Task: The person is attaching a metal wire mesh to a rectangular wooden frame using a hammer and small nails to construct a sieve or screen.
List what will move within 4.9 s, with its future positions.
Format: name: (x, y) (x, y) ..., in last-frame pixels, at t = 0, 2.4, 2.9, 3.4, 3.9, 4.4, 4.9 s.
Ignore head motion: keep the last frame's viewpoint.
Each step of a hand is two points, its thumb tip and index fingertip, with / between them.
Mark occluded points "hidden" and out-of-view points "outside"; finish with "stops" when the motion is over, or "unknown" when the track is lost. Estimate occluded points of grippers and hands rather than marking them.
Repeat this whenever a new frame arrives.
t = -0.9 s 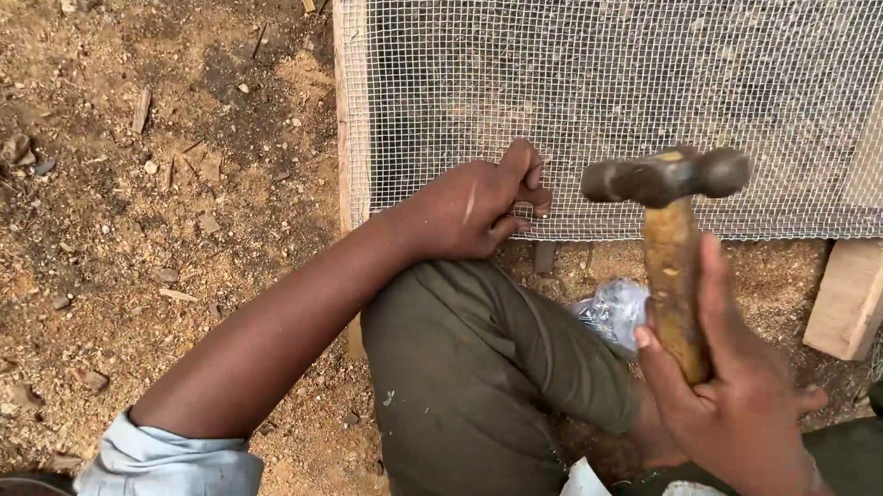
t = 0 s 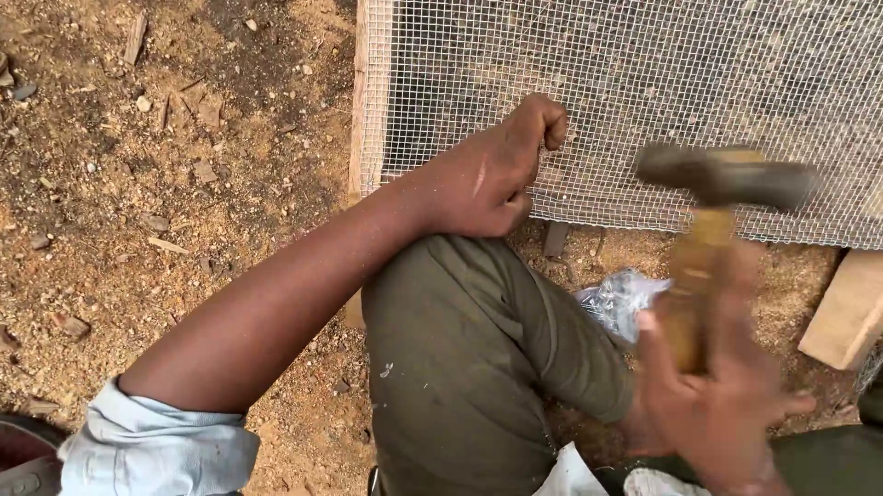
ball-peen hammer with wooden handle: (706, 241) (592, 252) (635, 241) (716, 300) (733, 307) (743, 302) (747, 282)
left hand: (514, 189)/(550, 136) (512, 157)/(521, 106) (509, 167)/(523, 118) (615, 332)/(613, 330) (636, 330)/(634, 331) (659, 339)/(650, 337) (696, 380)/(726, 365)
right hand: (648, 325)/(727, 250) (617, 305)/(650, 233) (628, 328)/(665, 233) (699, 317)/(703, 307) (710, 321)/(719, 309) (716, 316)/(717, 296) (727, 310)/(706, 300)

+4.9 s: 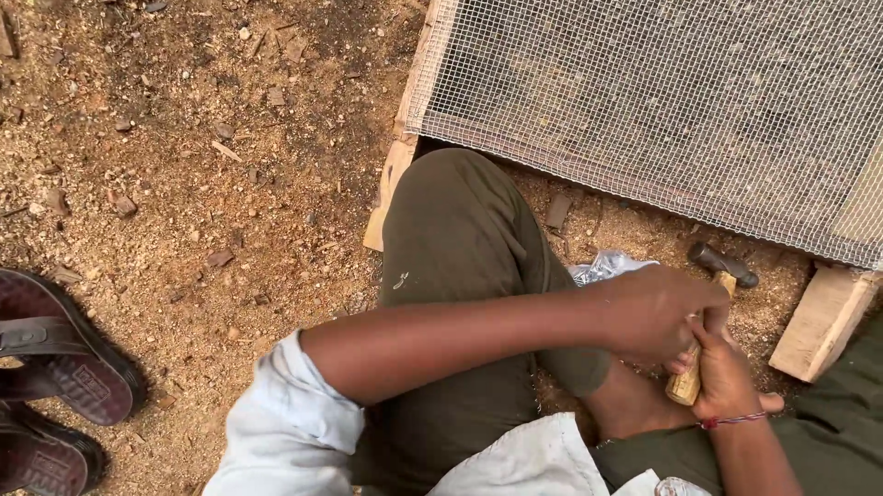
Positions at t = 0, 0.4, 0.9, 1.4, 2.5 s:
ball-peen hammer with wooden handle: (720, 292) (717, 299) (717, 304) (725, 309) (559, 134)
small metal nail: hidden (495, 123) hidden hidden (492, 144)
left hand: (676, 335)/(701, 325) (503, 139)/(499, 134) (485, 115)/(491, 109) (491, 125)/(486, 124) (473, 145)/(485, 138)
right hand: (704, 313)/(686, 309) (691, 308)/(689, 304) (692, 314)/(689, 310) (700, 317)/(696, 314) (564, 212)/(584, 121)

